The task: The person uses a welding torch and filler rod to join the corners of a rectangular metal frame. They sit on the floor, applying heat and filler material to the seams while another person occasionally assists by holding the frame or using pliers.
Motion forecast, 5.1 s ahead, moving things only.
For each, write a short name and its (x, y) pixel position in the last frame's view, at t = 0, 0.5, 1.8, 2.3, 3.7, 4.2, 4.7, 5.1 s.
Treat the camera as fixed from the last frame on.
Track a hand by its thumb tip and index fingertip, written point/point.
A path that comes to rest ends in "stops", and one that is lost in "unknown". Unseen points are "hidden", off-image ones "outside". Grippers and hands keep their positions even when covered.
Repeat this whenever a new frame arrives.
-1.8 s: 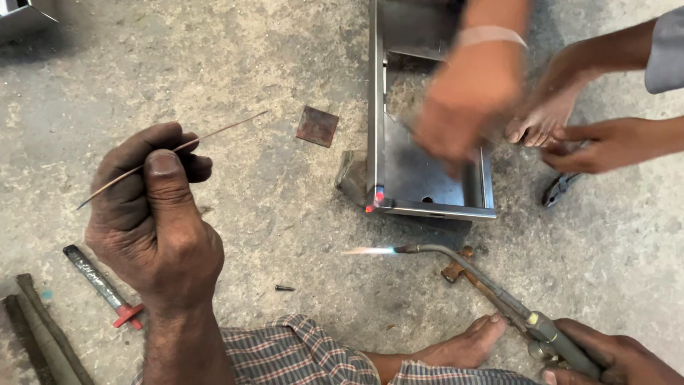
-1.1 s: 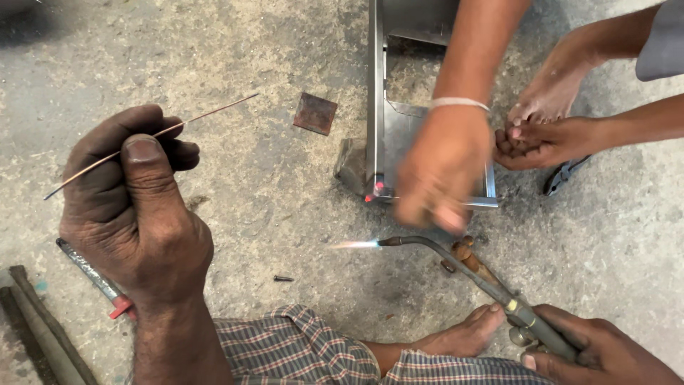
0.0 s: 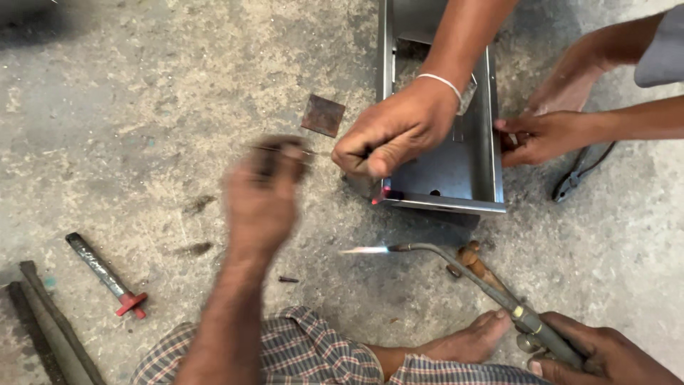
gas welding torch: (494, 293) (485, 285) (516, 321) (528, 335) (380, 260) (345, 310) (333, 367) (340, 370)
thin copper filler rod: (299, 151) (166, 150) hidden hidden hidden (351, 272) (357, 274) (359, 275)
left hand: (291, 152)/(301, 150) (155, 147)/(168, 141) (184, 307)/(193, 276) (242, 306)/(241, 287) (352, 337)/(356, 315) (378, 333)/(373, 316) (384, 331)/(379, 296) (386, 310)/(387, 281)
right hand: (533, 362)/(528, 332) (526, 354)/(528, 334) outside/(545, 356) outside/(558, 377) (431, 329)/(419, 290) (418, 381)/(404, 345) outside/(396, 366) outside/(393, 378)

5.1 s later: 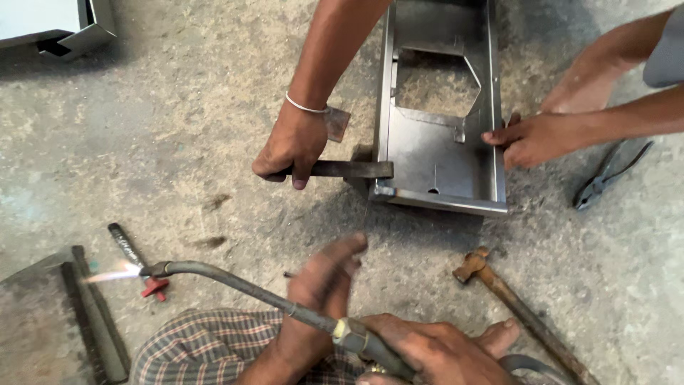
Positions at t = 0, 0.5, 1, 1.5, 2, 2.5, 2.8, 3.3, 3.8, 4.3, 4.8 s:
gas welding torch: (305, 314) (297, 312) (291, 312) (285, 318) (287, 310) (356, 255) (453, 229) (524, 243) (517, 244) (523, 243) (531, 244)
thin copper filler rod: (343, 244) (337, 241) (336, 248) (338, 247) (337, 244) (341, 262) (324, 227) (291, 156) (295, 158) (288, 159) (255, 153)
left hand: (355, 271)/(358, 245) (319, 267)/(326, 247) (332, 275)/(336, 257) (335, 275)/(341, 256) (337, 279)/(343, 255) (334, 284)/(339, 264) (249, 235)/(253, 225) (271, 157)/(274, 151) (277, 160)/(279, 153) (267, 161)/(270, 158) (226, 157)/(232, 153)
right hand: (370, 374)/(359, 334) (367, 373)/(355, 320) (362, 379)/(353, 330) (355, 384)/(347, 327) (353, 378)/(346, 324) (396, 324)/(397, 304) (484, 300)/(485, 275) (557, 318)/(553, 288) (544, 315)/(543, 290) (554, 320)/(562, 303) (560, 322)/(558, 293)

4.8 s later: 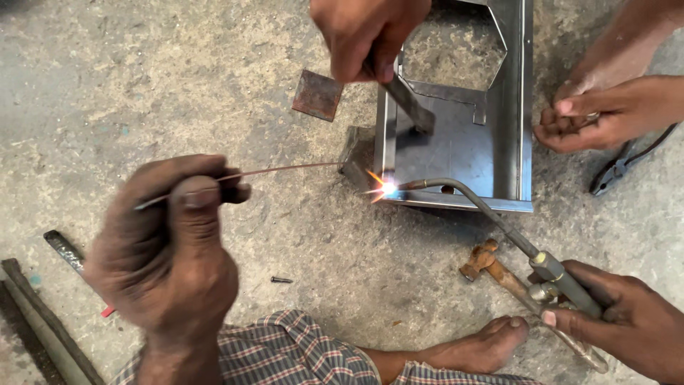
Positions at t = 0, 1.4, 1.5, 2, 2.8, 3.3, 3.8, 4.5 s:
gas welding torch: (517, 238) (363, 258) (361, 256) (360, 259) (423, 264) (533, 239) (524, 230) (524, 231)
thin copper filler rod: (242, 174) (320, 370) (321, 360) (316, 345) (284, 251) (327, 179) (336, 173) (334, 173)
left hand: (195, 185)/(202, 173) outside/(221, 382) outside/(221, 378) outside/(238, 377) (291, 255)/(279, 244) (310, 183)/(314, 173) (328, 173)/(328, 165) (326, 174)/(326, 166)
right hand: (545, 318)/(538, 286) (412, 315)/(416, 276) (413, 316)/(417, 278) (404, 318)/(406, 270) (463, 329)/(475, 322) (559, 315)/(560, 290) (555, 306)/(550, 281) (551, 305)/(547, 282)

